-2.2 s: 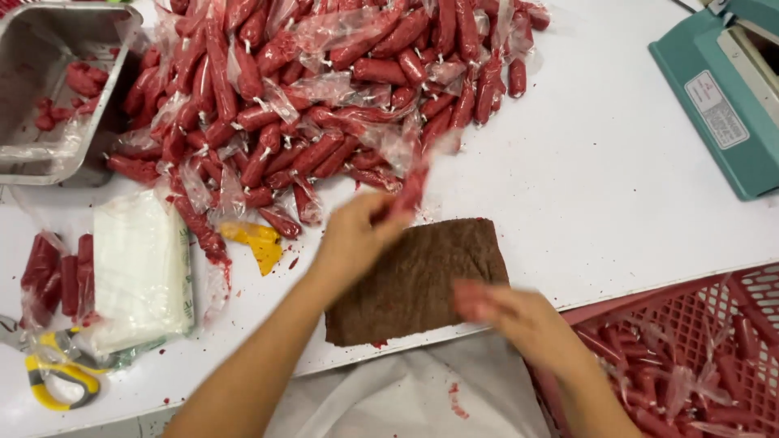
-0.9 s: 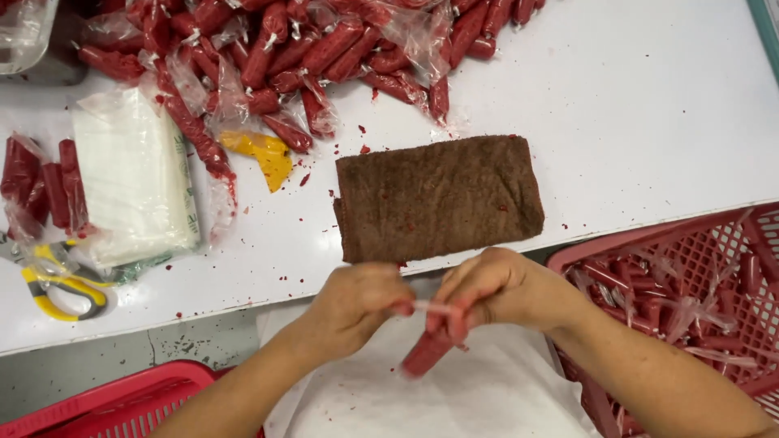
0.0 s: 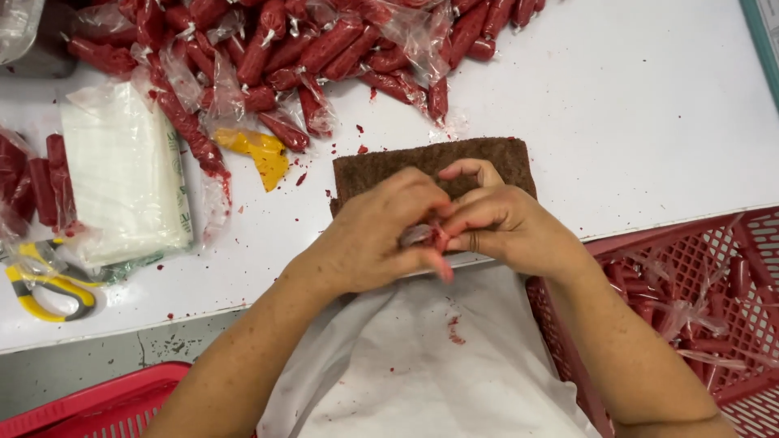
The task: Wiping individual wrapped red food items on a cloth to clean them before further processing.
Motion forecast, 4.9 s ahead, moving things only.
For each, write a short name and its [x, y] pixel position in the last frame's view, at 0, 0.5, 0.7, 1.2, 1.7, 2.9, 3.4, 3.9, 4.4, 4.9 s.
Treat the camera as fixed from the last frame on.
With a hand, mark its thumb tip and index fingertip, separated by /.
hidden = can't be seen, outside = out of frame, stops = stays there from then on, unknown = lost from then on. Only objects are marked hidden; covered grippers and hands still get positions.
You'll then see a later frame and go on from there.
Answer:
wrapped red sausage: [436, 236] [432, 219] [428, 213] [434, 259] hidden hidden hidden hidden hidden hidden
wrapped red sausage: [437, 99] [437, 99] [437, 99] [437, 99] [442, 81] [431, 247] [412, 285] [422, 278] [419, 234] [429, 233]
left hand: [448, 241]/[435, 216] [463, 285]/[445, 250] [435, 239]/[417, 209] [441, 233]/[452, 229] [449, 104]/[445, 44] [401, 306]/[416, 324] [443, 301]/[448, 296] [441, 239]/[418, 253] [445, 267]/[418, 243] [432, 226]/[439, 219]
right hand: [442, 241]/[438, 244] [433, 229]/[433, 210] [425, 230]/[453, 197] [440, 274]/[422, 264] [599, 278]/[610, 246] [419, 306]/[408, 291] [456, 288]/[447, 274] [439, 264]/[439, 263] [434, 254]/[417, 249] [424, 232]/[443, 218]

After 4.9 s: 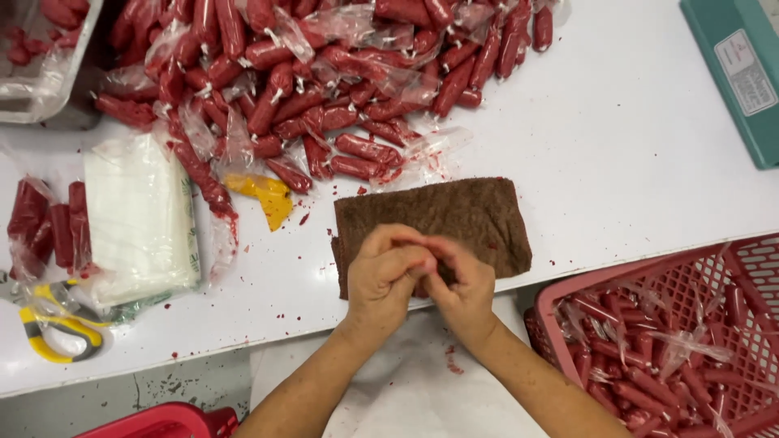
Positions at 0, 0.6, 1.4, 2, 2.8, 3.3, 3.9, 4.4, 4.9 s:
wrapped red sausage: [366, 150] [359, 142] [435, 244] [412, 395] [424, 280] [460, 265] hidden hidden hidden
wrapped red sausage: [358, 168] [358, 168] [358, 168] [358, 168] [358, 168] [358, 168] [361, 173] [380, 159] [403, 221]
left hand: [427, 263]/[434, 257] [438, 168]/[424, 131] [346, 267]/[386, 264] [413, 361]/[425, 367] [447, 317]/[427, 277] [467, 268]/[469, 256] [372, 187]/[392, 167] [416, 124]/[430, 127] [337, 211]/[357, 175]
right hand: [421, 267]/[438, 254] [581, 355]/[583, 306] [434, 262]/[429, 268] [455, 391]/[445, 392] [432, 294]/[423, 290] [448, 264]/[465, 251] [577, 346]/[574, 308] [402, 164]/[383, 154] [415, 215]/[399, 213]

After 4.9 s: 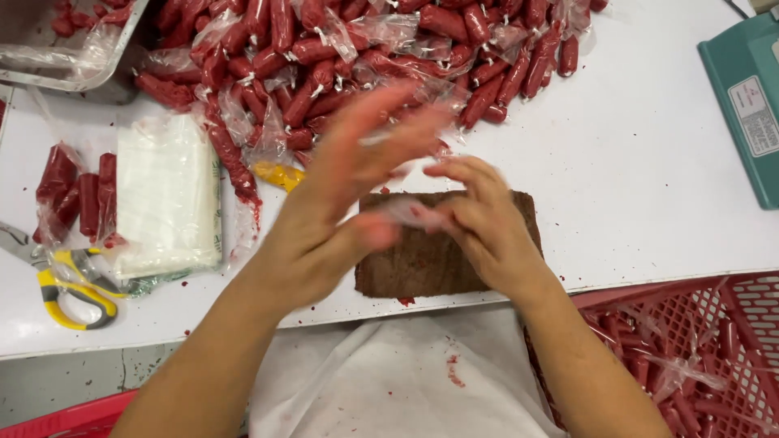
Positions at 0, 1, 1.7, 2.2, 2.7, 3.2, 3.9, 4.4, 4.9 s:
wrapped red sausage: [438, 217] [420, 265] [428, 229] [233, 211] [68, 196] stops
wrapped red sausage: [415, 139] [415, 139] [415, 139] [415, 139] [415, 139] [432, 219] [445, 217] [445, 262] [435, 267]
left hand: [395, 195]/[409, 165] [448, 283]/[451, 308] [343, 207]/[319, 240] outside [180, 264]/[112, 231] [453, 217]/[456, 215] [450, 153]/[465, 197] [418, 324]/[428, 339] [421, 244]/[433, 223]
right hand: [445, 214]/[428, 210] [449, 262]/[449, 262] [514, 285]/[494, 268] [453, 187]/[460, 160] [477, 151]/[480, 130] [560, 202]/[549, 141] [469, 230]/[457, 243] [435, 315]/[432, 315] [439, 261]/[410, 248]

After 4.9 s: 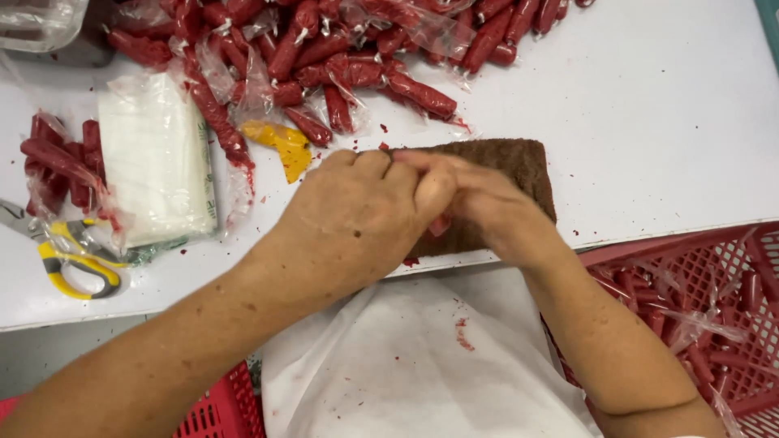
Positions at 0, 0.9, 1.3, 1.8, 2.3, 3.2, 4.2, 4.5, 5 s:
wrapped red sausage: [438, 224] [419, 242] [405, 359] [411, 229] [432, 245] [457, 259] hidden hidden hidden
wrapped red sausage: [421, 95] [421, 95] [421, 95] [421, 95] [421, 95] [421, 95] [422, 202] [442, 234] [428, 238]
left hand: [418, 195]/[431, 172] [381, 306]/[396, 324] [396, 312]/[409, 323] [428, 238]/[426, 263] [450, 279]/[426, 246] [446, 207]/[453, 219] [447, 218]/[431, 147] [439, 196]/[450, 247] [397, 306]/[409, 320]
right hand: [440, 214]/[408, 203] [400, 300]/[391, 292] [435, 345]/[424, 337] [441, 226]/[440, 229] [439, 258]/[423, 262] [454, 259]/[451, 258] [424, 212]/[421, 238] [468, 224]/[456, 248] [417, 295]/[407, 291]

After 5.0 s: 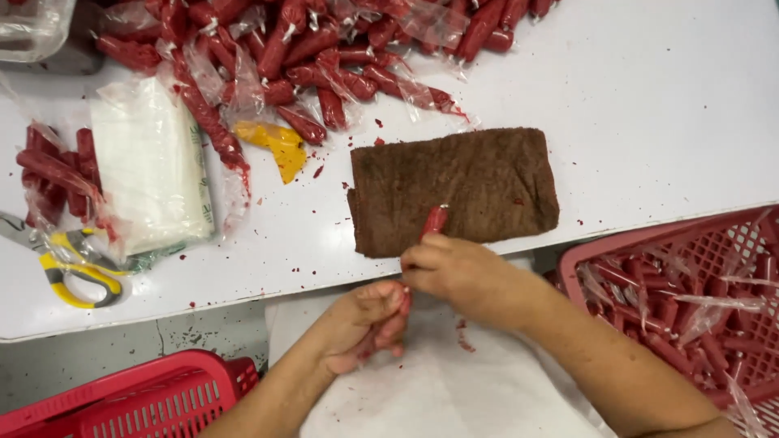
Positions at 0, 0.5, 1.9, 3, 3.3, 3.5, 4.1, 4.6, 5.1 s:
wrapped red sausage: [432, 229] [408, 269] [449, 213] hidden hidden hidden hidden hidden hidden
wrapped red sausage: [405, 89] [405, 89] [405, 89] [422, 89] [428, 84] [480, 158] [469, 195] [449, 263] [414, 221]
left hand: [403, 299]/[416, 313] [443, 266]/[448, 281] [455, 252]/[443, 219] [465, 128]/[476, 104] [460, 85]/[454, 85] [484, 74]/[481, 67] [437, 157]/[468, 183] [414, 304]/[414, 324] [453, 248]/[457, 272]
right hand: [422, 288]/[412, 284] [437, 248]/[436, 243] [440, 210]/[449, 187] [638, 334]/[641, 311] [553, 188]/[542, 154] [478, 103]/[455, 78] [479, 193]/[472, 219] [472, 295]/[453, 307] [462, 222]/[462, 218]

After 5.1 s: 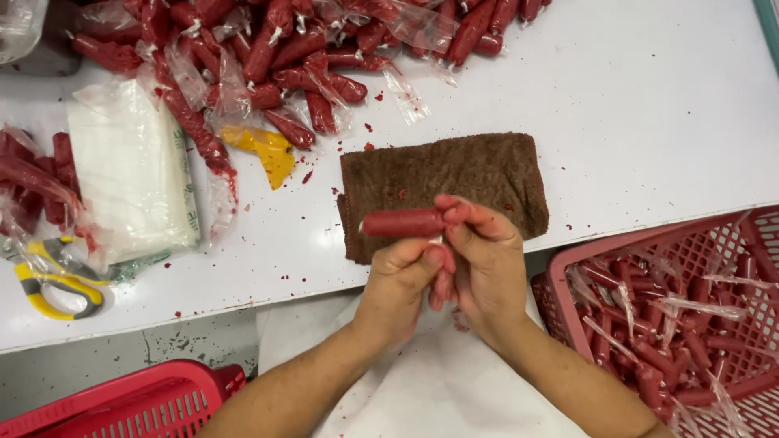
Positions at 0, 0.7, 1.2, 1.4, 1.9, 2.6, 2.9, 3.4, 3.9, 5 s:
wrapped red sausage: [403, 223] [435, 242] [454, 210] [471, 215] [494, 243] hidden hidden hidden hidden hidden
wrapped red sausage: hidden hidden hidden hidden hidden [357, 82] [397, 105] [431, 145] [404, 221] hidden
left hand: [442, 250]/[446, 274] [457, 289]/[436, 235] [468, 263]/[461, 230] [460, 220]/[468, 206] [412, 150]/[427, 155] [310, 91]/[299, 71] [401, 131]/[382, 96] [417, 170]/[422, 149] [417, 231]/[401, 233] [208, 350]/[270, 306]
right hand: [450, 224]/[450, 220] [448, 250]/[431, 254] [459, 214]/[460, 204] [453, 221]/[482, 201] [480, 255]/[465, 253] [413, 162]/[412, 143] [427, 185]/[422, 162] [502, 70]/[483, 76] [440, 240]/[409, 195] [391, 161]/[288, 241]

